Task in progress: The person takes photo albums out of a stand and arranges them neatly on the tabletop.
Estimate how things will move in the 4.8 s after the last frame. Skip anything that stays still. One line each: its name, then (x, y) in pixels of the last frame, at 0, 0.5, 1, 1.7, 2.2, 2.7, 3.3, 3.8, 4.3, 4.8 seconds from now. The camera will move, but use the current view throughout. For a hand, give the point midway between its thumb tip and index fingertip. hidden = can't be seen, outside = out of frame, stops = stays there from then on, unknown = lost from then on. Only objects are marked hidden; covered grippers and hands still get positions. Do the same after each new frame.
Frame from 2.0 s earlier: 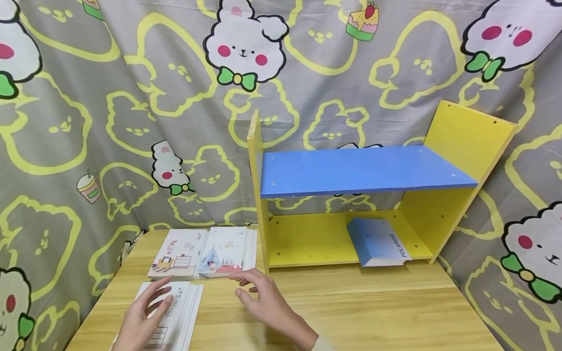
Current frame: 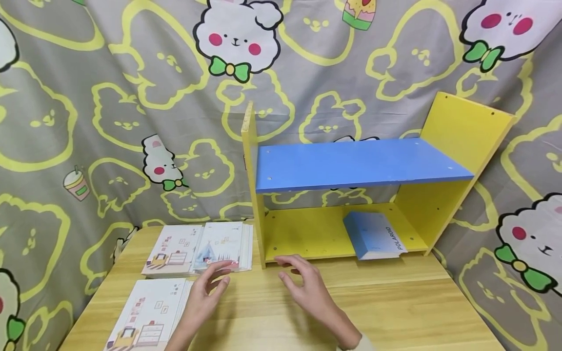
left hand: (230, 272) (242, 272) (253, 270) (268, 271) (279, 270) (292, 268) (312, 266) (328, 266) (336, 266) (346, 261)
right hand: (276, 269) (286, 270) (294, 269) (306, 269) (315, 267) (328, 267) (340, 267) (352, 267) (369, 269) (376, 267)

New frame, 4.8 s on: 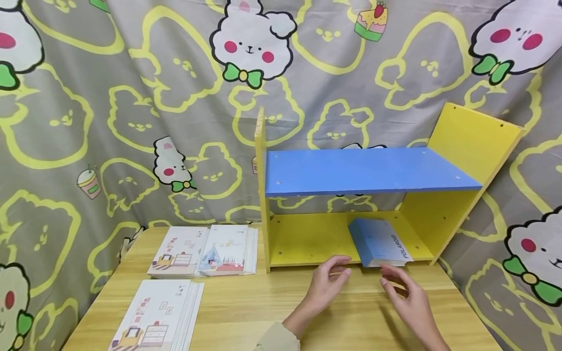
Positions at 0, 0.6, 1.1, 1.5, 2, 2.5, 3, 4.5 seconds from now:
left hand: (353, 266) (361, 264) (365, 258) (367, 254) (368, 251) (370, 248) (370, 246) (376, 250)
right hand: (383, 274) (397, 272) (408, 269) (408, 264) (407, 258) (408, 255) (407, 251) (409, 255)

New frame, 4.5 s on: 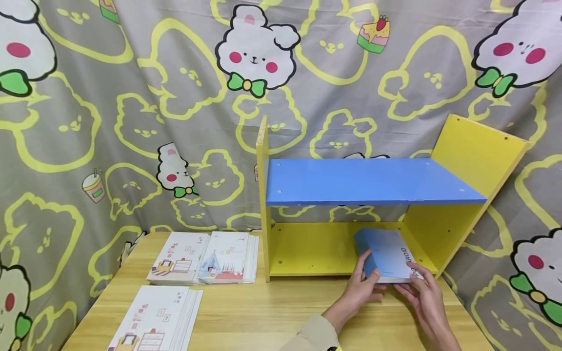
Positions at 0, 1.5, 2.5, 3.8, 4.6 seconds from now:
stack of blue Polaroid photo albums: (386, 254) (382, 264) (385, 267) (388, 268) (392, 270)
left hand: (378, 262) (371, 273) (371, 278) (374, 280) (375, 282)
right hand: (412, 268) (405, 273) (409, 272) (416, 274) (421, 277)

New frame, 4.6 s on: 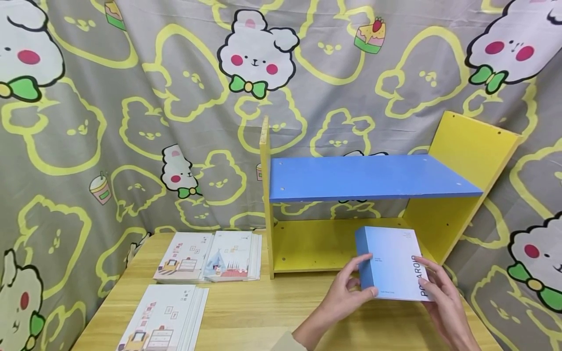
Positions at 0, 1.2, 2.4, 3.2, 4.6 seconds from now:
stack of blue Polaroid photo albums: (393, 262) (387, 266) (378, 269) (369, 270) (349, 274)
left hand: (376, 275) (368, 277) (358, 281) (349, 283) (330, 287)
right hand: (421, 269) (417, 273) (409, 277) (400, 278) (378, 281)

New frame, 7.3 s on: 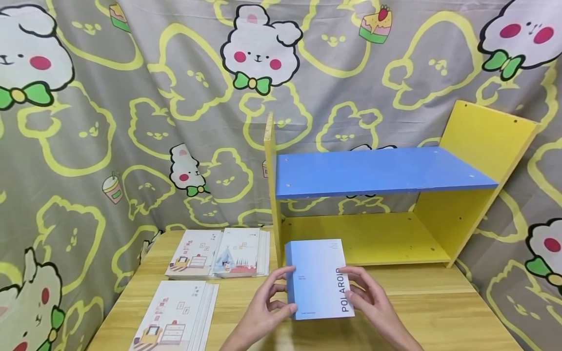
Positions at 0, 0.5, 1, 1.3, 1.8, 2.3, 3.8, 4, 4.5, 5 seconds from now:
stack of blue Polaroid photo albums: (318, 278) (312, 279) (307, 280) (305, 281) (299, 281) (295, 281) (284, 288) (282, 288) (278, 290) (275, 291)
left hand: (297, 289) (291, 290) (286, 291) (283, 291) (278, 291) (273, 293) (261, 298) (259, 298) (256, 299) (252, 300)
right hand: (344, 284) (338, 285) (332, 285) (329, 285) (324, 285) (319, 287) (306, 293) (304, 293) (300, 295) (297, 296)

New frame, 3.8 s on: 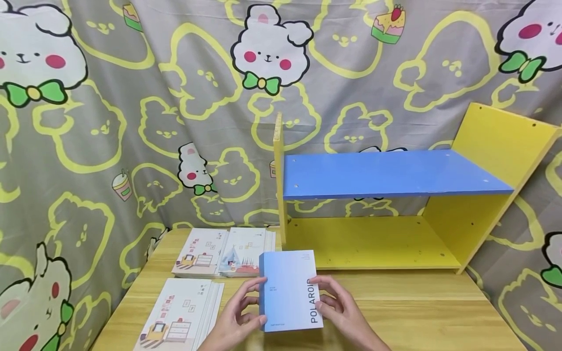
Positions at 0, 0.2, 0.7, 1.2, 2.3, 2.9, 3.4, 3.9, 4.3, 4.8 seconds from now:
stack of blue Polaroid photo albums: (290, 290) (288, 290) (284, 292) (281, 293) (271, 293) (263, 295) (260, 296) (258, 297) (254, 298) (248, 298)
left hand: (267, 299) (265, 299) (261, 300) (257, 301) (248, 301) (239, 303) (236, 305) (234, 306) (231, 304) (225, 303)
right hand: (313, 295) (311, 296) (306, 298) (303, 298) (293, 299) (285, 301) (282, 302) (279, 303) (275, 304) (269, 304)

